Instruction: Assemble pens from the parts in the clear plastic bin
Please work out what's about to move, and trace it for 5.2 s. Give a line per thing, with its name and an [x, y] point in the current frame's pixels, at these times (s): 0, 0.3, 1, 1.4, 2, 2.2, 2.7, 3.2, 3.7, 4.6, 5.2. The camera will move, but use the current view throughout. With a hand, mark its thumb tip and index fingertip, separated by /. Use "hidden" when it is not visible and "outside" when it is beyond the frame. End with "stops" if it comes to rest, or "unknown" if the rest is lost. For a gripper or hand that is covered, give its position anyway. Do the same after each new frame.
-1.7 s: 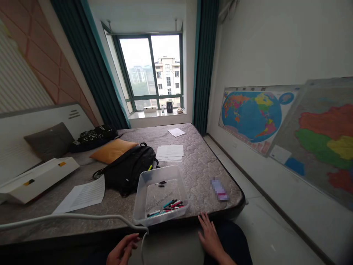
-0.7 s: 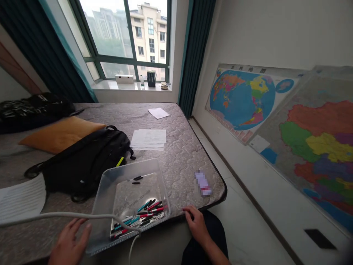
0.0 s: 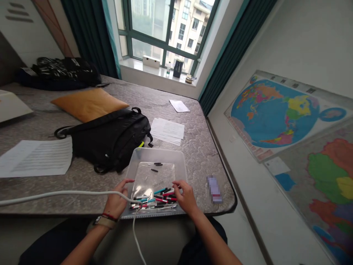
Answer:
clear plastic bin: [156, 182] [165, 167] [175, 156] [175, 156] [175, 156] [175, 156] [175, 156] [175, 156] [175, 156] [178, 165] [179, 165]
teal pen barrel: hidden hidden hidden hidden [176, 162] [174, 166] [171, 169] [161, 167] [162, 170] [161, 180] [159, 178]
left hand: [128, 188]/[133, 181] [143, 170]/[143, 161] [138, 168]/[138, 165] [136, 186]/[139, 185] [163, 165]/[166, 162] [173, 173]/[174, 163] [173, 174]/[172, 173] [165, 173]/[164, 172] [165, 176]/[165, 176] [163, 186]/[164, 186] [161, 184]/[161, 185]
right hand: [176, 186]/[172, 184] [181, 173]/[178, 172] [182, 166]/[179, 164] [177, 167]/[176, 166] [174, 164]/[176, 164] [174, 169]/[175, 168] [173, 172]/[172, 170] [178, 175]/[178, 173] [176, 174]/[175, 171] [178, 182]/[175, 180] [175, 181]/[174, 181]

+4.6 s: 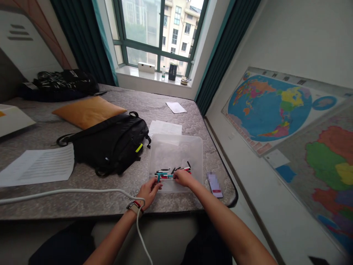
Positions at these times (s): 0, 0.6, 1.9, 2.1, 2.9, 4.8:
clear plastic bin: [176, 163] [176, 163] [173, 161] [173, 161] [173, 161] [166, 156]
teal pen barrel: [159, 177] [157, 176] [155, 173] [156, 173] [160, 175] [146, 189]
left hand: [161, 183]/[162, 183] [159, 181]/[160, 182] [159, 178]/[159, 178] [159, 177]/[160, 178] [161, 180]/[163, 179] [149, 195]/[150, 194]
right hand: [177, 179]/[174, 178] [174, 179]/[173, 179] [170, 175]/[170, 176] [169, 171]/[169, 171] [164, 171]/[158, 168] [182, 168]/[181, 167]

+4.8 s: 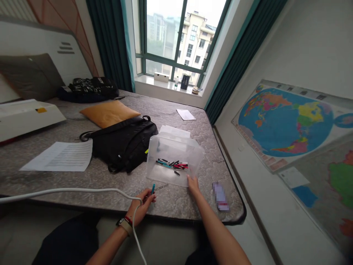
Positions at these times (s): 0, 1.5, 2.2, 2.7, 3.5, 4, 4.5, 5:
teal pen barrel: [153, 189] [151, 178] [157, 181] [152, 179] [151, 179] [157, 181] stops
thin pen refill: hidden hidden hidden hidden hidden [159, 177] [159, 178] [172, 186]
left hand: [155, 195]/[156, 194] [153, 182]/[153, 185] [156, 185]/[157, 185] [154, 183]/[156, 183] [153, 183]/[154, 183] [156, 185]/[158, 183] stops
right hand: [188, 174]/[187, 173] [186, 194]/[186, 195] [186, 194]/[185, 195] [173, 174]/[173, 170] [172, 169]/[171, 168] [159, 176]/[162, 176] [159, 179]/[160, 177] [175, 188]/[175, 187]

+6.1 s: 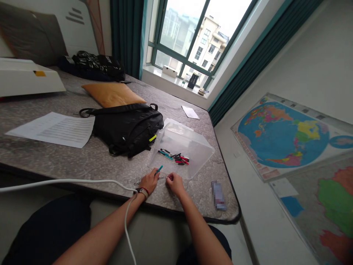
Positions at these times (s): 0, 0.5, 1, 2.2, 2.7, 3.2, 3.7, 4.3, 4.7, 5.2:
teal pen barrel: [159, 169] [163, 171] [162, 172] [172, 165] [160, 170] [164, 177] [169, 170] [170, 174] [169, 173] [156, 176]
thin pen refill: [165, 177] [169, 169] [167, 169] hidden hidden hidden hidden [175, 173] [174, 173] hidden
left hand: [159, 174]/[160, 172] [161, 176]/[162, 174] [161, 176]/[162, 174] [173, 172]/[173, 170] [160, 174]/[162, 174] [162, 177]/[164, 175] [171, 172]/[170, 172] [171, 173]/[172, 173] [170, 177]/[169, 176] [158, 177]/[158, 177]
right hand: [167, 178]/[167, 179] [170, 169]/[167, 168] [167, 172]/[165, 165] [143, 206]/[135, 202] [149, 201]/[149, 204] [178, 175]/[177, 178] [178, 173]/[176, 176] [178, 174]/[176, 176] [178, 174]/[176, 176] [173, 168]/[172, 168]

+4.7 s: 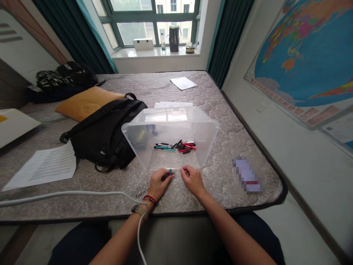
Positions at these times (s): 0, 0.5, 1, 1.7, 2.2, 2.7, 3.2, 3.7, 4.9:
teal pen barrel: [170, 172] [155, 181] stops
left hand: [173, 176]/[172, 175] [157, 183]/[159, 182] stops
right hand: [182, 170]/[181, 172] [174, 164]/[173, 163] [165, 153]/[165, 151] [169, 154]/[169, 154] [167, 164]/[166, 161] [157, 177]/[159, 173] [149, 177]/[150, 175] [170, 166]/[170, 163] [173, 155]/[174, 154]

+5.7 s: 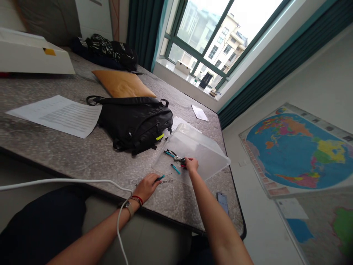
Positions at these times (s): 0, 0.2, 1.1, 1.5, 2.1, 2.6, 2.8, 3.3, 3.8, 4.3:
thin pen refill: hidden hidden hidden hidden hidden [175, 160] [177, 161] [169, 175] stops
black pen part: [181, 160] [182, 161] [177, 171] [180, 171] [182, 165] hidden hidden hidden hidden hidden
right hand: [186, 157]/[186, 159] [185, 157]/[185, 159] [181, 171]/[181, 169] [185, 172]/[185, 169] [180, 166]/[179, 167] [177, 164]/[176, 164] [177, 161]/[179, 164] [175, 174]/[175, 175] stops

